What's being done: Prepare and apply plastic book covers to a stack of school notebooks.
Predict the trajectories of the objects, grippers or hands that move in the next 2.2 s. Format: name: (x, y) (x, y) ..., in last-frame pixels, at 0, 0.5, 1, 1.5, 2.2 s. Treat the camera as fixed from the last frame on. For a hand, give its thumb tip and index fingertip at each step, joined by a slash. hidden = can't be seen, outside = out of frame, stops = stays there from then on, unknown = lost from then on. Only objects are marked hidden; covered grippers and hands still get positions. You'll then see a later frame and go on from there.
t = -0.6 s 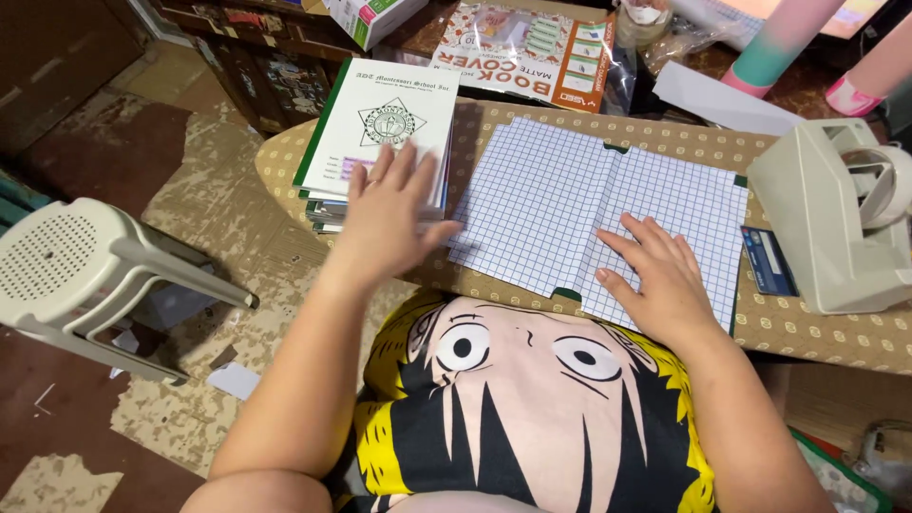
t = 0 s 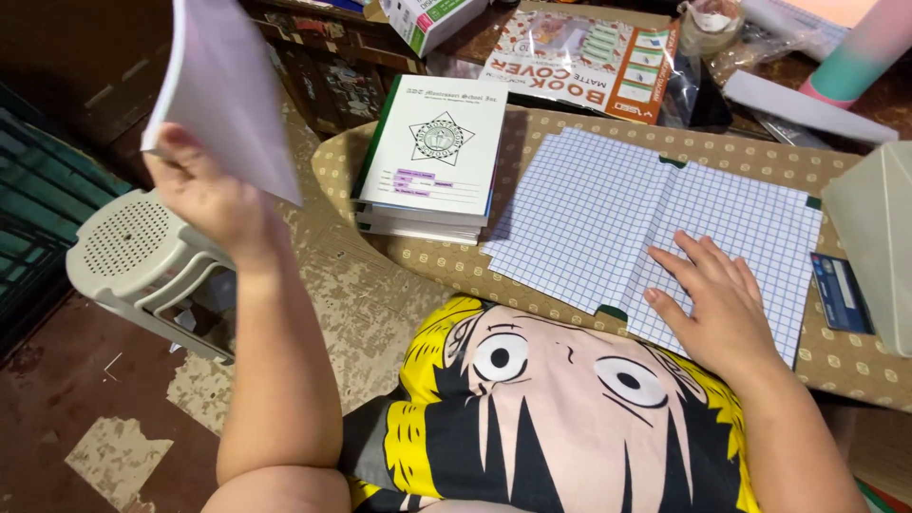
white school notebook with green spine: (228, 93) (415, 127) (419, 136) stops
grid-backed book cover sheet: (648, 239) (648, 239) (648, 239) (640, 249) (630, 250)
left hand: (185, 140)/(217, 126) (453, 199)/(441, 157) (559, 224)/(534, 171) (641, 255)/(650, 210) (630, 217)/(636, 179)
right hand: (643, 293)/(651, 253) (645, 293)/(655, 252) (641, 297)/(642, 257) (639, 309)/(636, 263) (656, 218)/(666, 180)

